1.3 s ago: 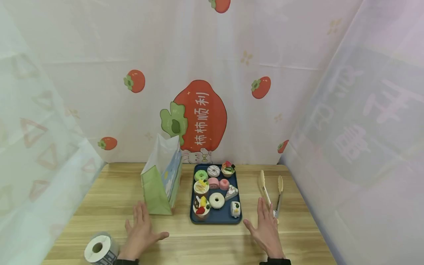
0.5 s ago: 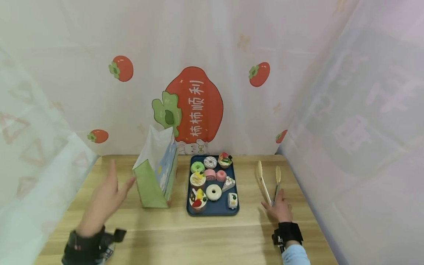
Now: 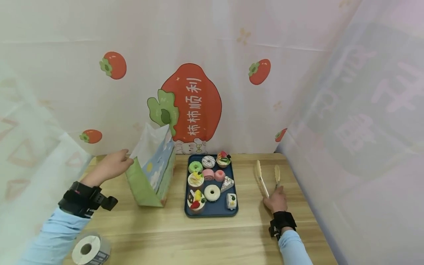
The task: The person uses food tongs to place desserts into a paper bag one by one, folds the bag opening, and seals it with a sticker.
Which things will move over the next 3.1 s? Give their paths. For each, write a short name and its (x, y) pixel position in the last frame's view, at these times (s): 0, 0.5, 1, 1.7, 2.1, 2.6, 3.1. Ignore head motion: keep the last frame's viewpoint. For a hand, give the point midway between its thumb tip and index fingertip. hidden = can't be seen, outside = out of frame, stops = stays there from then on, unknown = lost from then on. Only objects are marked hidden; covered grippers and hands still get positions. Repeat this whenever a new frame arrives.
cream-tipped metal food tongs: (269, 181) (269, 183) (257, 201) (250, 204) (250, 203) (242, 184) (190, 143)
small white roll cake: (231, 201) (231, 201) (231, 201) (231, 201) (232, 199) (220, 173) (168, 140)
right hand: (272, 195) (274, 194) (267, 209) (262, 211) (263, 211) (255, 192) (211, 154)

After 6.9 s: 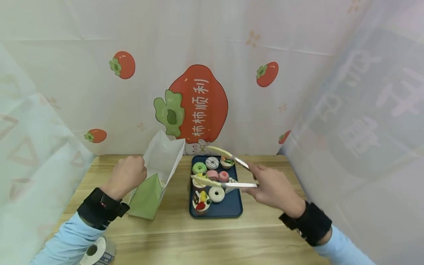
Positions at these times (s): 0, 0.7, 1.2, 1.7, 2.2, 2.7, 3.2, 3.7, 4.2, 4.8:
green and blue paper bag: (156, 175) (157, 175) (157, 175) (156, 175) (157, 175) (155, 178) (156, 182) (159, 185) (163, 187) (167, 184)
cream-tipped metal food tongs: (227, 172) (220, 212) (219, 211) (224, 209) (234, 180) (210, 152) (190, 154) (178, 161) (174, 170) (174, 172)
cupcake with strawberry and chocolate topping: (201, 202) (201, 202) (201, 202) (207, 196) (212, 165) (186, 142) (169, 157) (165, 167) (168, 170) (168, 172)
left hand: (135, 171) (134, 172) (135, 171) (133, 172) (135, 172) (137, 173) (139, 174) (144, 174) (150, 176) (152, 178)
right hand: (239, 180) (229, 221) (228, 223) (234, 218) (245, 189) (223, 161) (206, 156) (187, 157) (178, 162) (175, 168)

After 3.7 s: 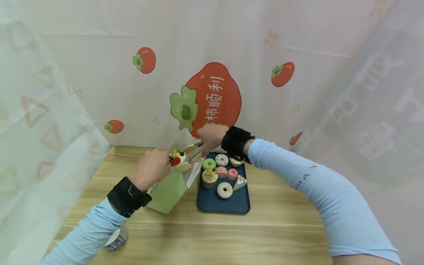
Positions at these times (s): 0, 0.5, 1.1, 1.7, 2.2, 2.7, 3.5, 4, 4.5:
cream-tipped metal food tongs: (191, 155) (187, 163) (186, 165) (190, 152) (216, 142) (248, 156) (259, 182) (256, 183) (267, 173)
triangular white cake slice: (240, 183) (240, 183) (240, 183) (240, 183) (240, 183) (240, 183) (240, 183) (243, 183) (247, 167)
left hand: (160, 164) (165, 166) (167, 168) (161, 164) (156, 161) stops
right hand: (201, 151) (191, 156) (188, 162) (201, 150) (226, 146) (261, 168) (267, 186) (267, 187) (277, 179)

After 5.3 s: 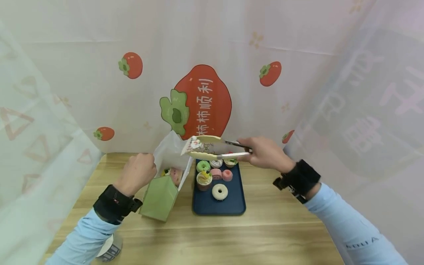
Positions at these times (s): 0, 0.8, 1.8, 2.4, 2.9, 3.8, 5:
green and blue paper bag: (166, 177) (165, 180) (162, 185) (162, 183) (163, 178) stops
cream-tipped metal food tongs: (221, 148) (172, 164) hidden (171, 168) (214, 154) (238, 195) (236, 158)
triangular white cake slice: (192, 146) (166, 175) hidden hidden hidden hidden hidden
plain white donut: (220, 191) (220, 191) (220, 191) (220, 191) (220, 191) (220, 191) (209, 146)
right hand: (235, 157) (183, 158) (165, 181) (181, 157) (228, 157) (249, 202) (248, 167)

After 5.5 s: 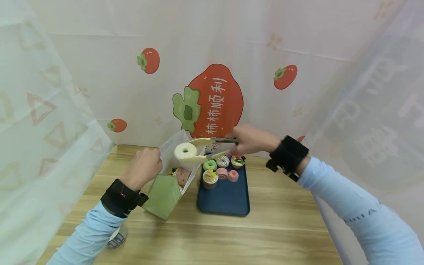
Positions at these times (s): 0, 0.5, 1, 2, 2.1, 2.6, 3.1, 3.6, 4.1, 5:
cream-tipped metal food tongs: (209, 149) (181, 159) (176, 170) (188, 147) (196, 140) (236, 155) (230, 187) (223, 186) (228, 186) (223, 144)
plain white donut: (185, 152) (169, 166) (167, 175) hidden hidden hidden hidden hidden hidden hidden
cupcake with cream and yellow topping: (210, 178) (210, 178) (210, 178) (210, 178) (210, 178) (210, 178) (210, 178) (210, 178) (213, 176) (197, 136)
right hand: (223, 153) (190, 156) (181, 169) (205, 150) (212, 145) (245, 164) (239, 194) (231, 195) (235, 194) (235, 153)

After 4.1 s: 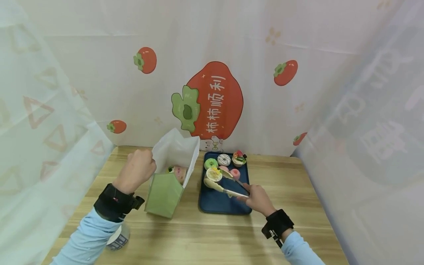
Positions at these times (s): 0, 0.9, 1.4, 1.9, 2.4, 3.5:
cream-tipped metal food tongs: (229, 185) (223, 144) (193, 156) (179, 160) (179, 166) (191, 137)
cupcake with cream and yellow topping: (213, 176) (196, 136) (175, 160) (172, 162) stops
left hand: (144, 164) (150, 167) (151, 167) stops
right hand: (236, 193) (235, 152) (205, 155) (182, 151) (177, 157) (204, 141)

